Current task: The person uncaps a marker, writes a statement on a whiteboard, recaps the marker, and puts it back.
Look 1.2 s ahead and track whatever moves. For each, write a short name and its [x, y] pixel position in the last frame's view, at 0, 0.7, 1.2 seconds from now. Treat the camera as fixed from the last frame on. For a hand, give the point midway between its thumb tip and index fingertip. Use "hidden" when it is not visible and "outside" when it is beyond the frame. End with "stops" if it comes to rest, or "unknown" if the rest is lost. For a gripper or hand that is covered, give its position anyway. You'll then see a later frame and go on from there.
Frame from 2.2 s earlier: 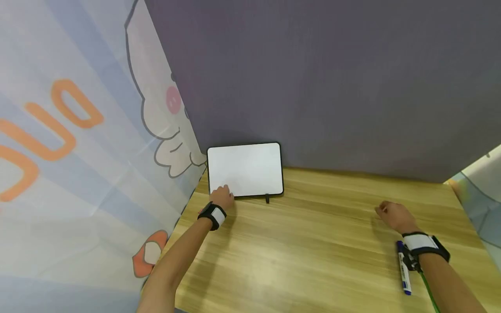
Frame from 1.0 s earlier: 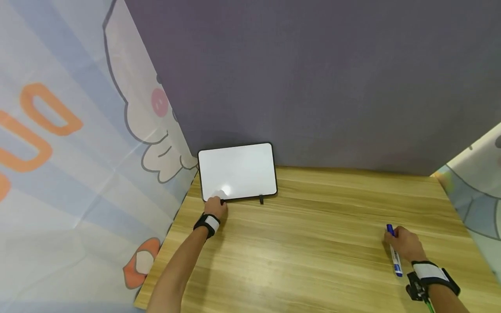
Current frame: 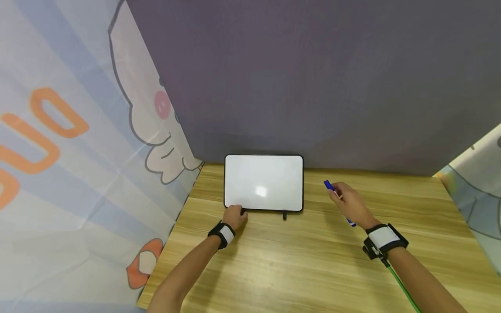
small black-framed whiteboard: [264, 183] [296, 205] [301, 213]
white marker with blue end: [342, 206] [319, 196] [309, 201]
blue marker cap: [328, 184] [304, 186] [294, 191]
left hand: [242, 219] [271, 244] [275, 254]
right hand: [333, 192] [308, 193] [298, 199]

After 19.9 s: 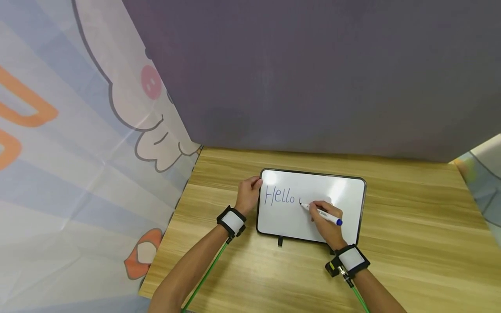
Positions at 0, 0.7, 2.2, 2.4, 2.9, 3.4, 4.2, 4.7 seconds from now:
white marker with blue end: [323, 214] [325, 210] [330, 213] [330, 213] stops
right hand: [313, 208] [315, 203] [321, 206] stops

